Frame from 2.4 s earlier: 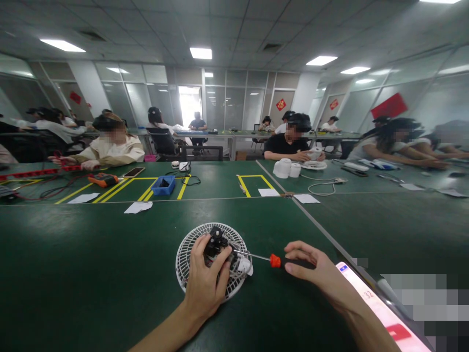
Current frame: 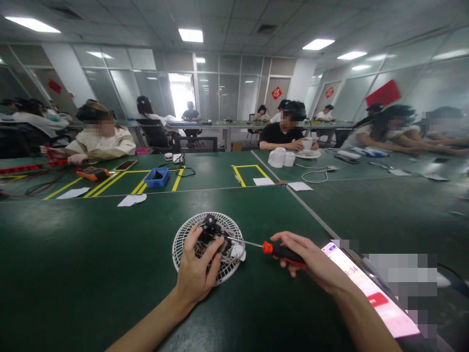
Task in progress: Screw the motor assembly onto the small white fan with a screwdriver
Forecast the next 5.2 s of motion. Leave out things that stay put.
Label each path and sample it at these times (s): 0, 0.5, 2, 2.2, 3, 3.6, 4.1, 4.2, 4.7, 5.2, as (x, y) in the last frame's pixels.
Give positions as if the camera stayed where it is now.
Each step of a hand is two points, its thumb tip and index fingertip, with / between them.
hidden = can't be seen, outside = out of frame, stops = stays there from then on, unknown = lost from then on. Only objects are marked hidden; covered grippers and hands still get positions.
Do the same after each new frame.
left hand: (214, 253)/(221, 239) (215, 252)/(221, 239) (222, 259)/(222, 244) (220, 257)/(222, 241) stops
right hand: (278, 237)/(271, 241) (279, 249)/(277, 237) (277, 248)/(274, 237) (275, 236)/(268, 244) (273, 240)/(266, 246) (272, 245)/(268, 244) (272, 249)/(272, 244) (273, 252)/(272, 244) (270, 242)/(264, 252) (271, 258)/(270, 244)

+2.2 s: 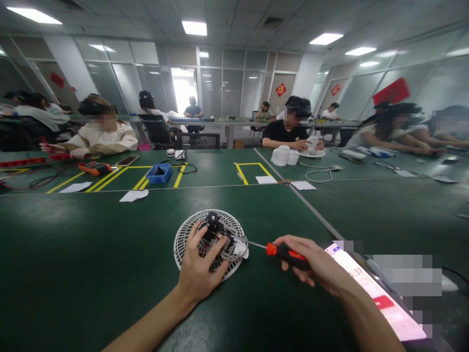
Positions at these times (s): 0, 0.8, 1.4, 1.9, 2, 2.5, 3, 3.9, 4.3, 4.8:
left hand: (223, 256)/(225, 240) (222, 255)/(219, 233) (221, 253)/(218, 232) (221, 253)/(223, 234) (221, 253)/(221, 233) stops
right hand: (280, 236)/(272, 245) (277, 241)/(270, 246) (277, 246)/(272, 244) (277, 250)/(276, 245) (277, 253)/(276, 244) (275, 243)/(268, 252) (276, 259)/(274, 245) (279, 255)/(277, 242) (277, 242)/(269, 239) (279, 249)/(277, 236)

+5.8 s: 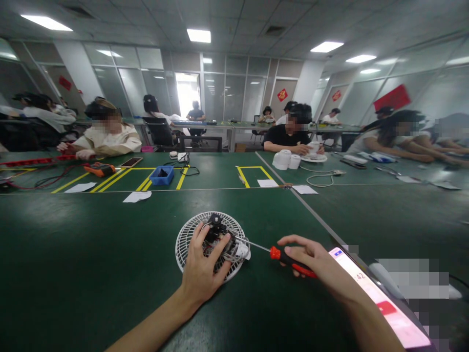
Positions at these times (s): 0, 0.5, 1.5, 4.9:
small white fan grille with black motor assembly: (211, 247) (211, 247) (211, 247) outside
red and black screwdriver: (276, 253) (287, 233) (273, 250) (269, 234)
right hand: (282, 245)/(277, 245) (298, 233)/(313, 215) (266, 245)/(267, 230) (268, 235)/(268, 224)

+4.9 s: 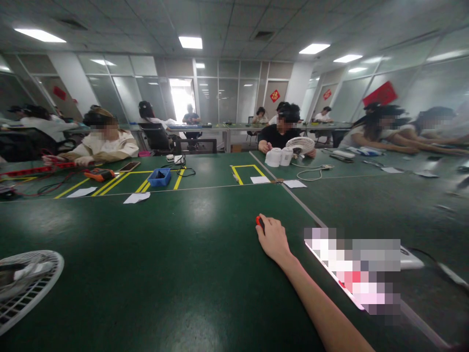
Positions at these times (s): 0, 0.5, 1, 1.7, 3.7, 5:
small white fan grille with black motor assembly: (20, 286) (20, 286) (20, 286) (20, 286) (68, 266) (208, 227)
red and black screwdriver: (260, 224) (260, 225) (257, 227) hidden (268, 243) (268, 243)
right hand: (259, 225)/(260, 215) (259, 225)/(259, 215) (255, 230)/(256, 216) (253, 232)/(247, 223) (221, 254)/(222, 234) (220, 265)/(210, 267)

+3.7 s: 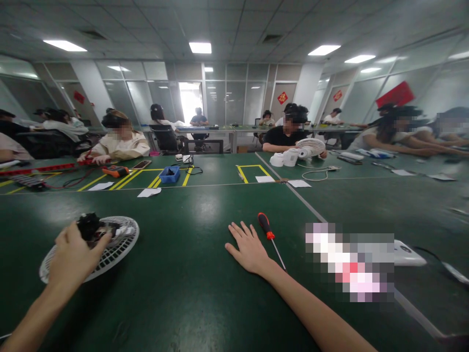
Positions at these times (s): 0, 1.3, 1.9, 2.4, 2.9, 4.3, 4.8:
small white fan grille with black motor assembly: (94, 246) (215, 218) stops
red and black screwdriver: (270, 236) (270, 236) (270, 236) (270, 236) (270, 236) (265, 228) (266, 234)
left hand: (117, 227)/(89, 219) (213, 244)/(224, 235) (222, 244)/(229, 236) (222, 242)/(226, 238) (221, 240)/(223, 240) (218, 242)/(218, 241) (218, 242)/(218, 240)
right hand: (226, 244)/(227, 226) (225, 251)/(216, 253) (230, 244)/(221, 248) (227, 247)/(220, 252) (227, 247)/(226, 249) (260, 224)/(265, 215) (258, 219)/(260, 211)

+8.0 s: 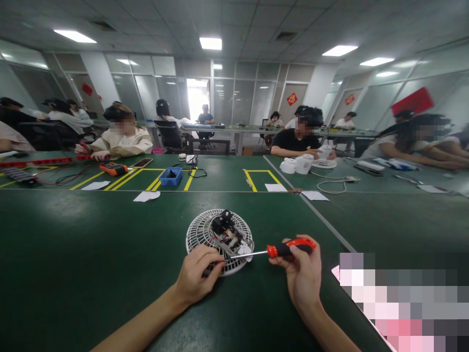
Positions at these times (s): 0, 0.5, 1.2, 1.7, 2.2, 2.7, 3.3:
red and black screwdriver: (272, 251) (269, 250) (268, 248) (263, 260) (250, 278) (253, 284) (254, 284)
left hand: (221, 262)/(224, 261) (219, 260)/(221, 257) (218, 257)/(220, 253) (211, 253)/(216, 249) (197, 256)/(204, 257) (200, 262)/(206, 264) (201, 259)/(207, 265)
right hand: (289, 243)/(300, 237) (285, 243)/(293, 239) (287, 245)/(295, 236) (277, 258)/(277, 257) (249, 283)/(247, 284) (255, 302)/(258, 282) (253, 296)/(252, 291)

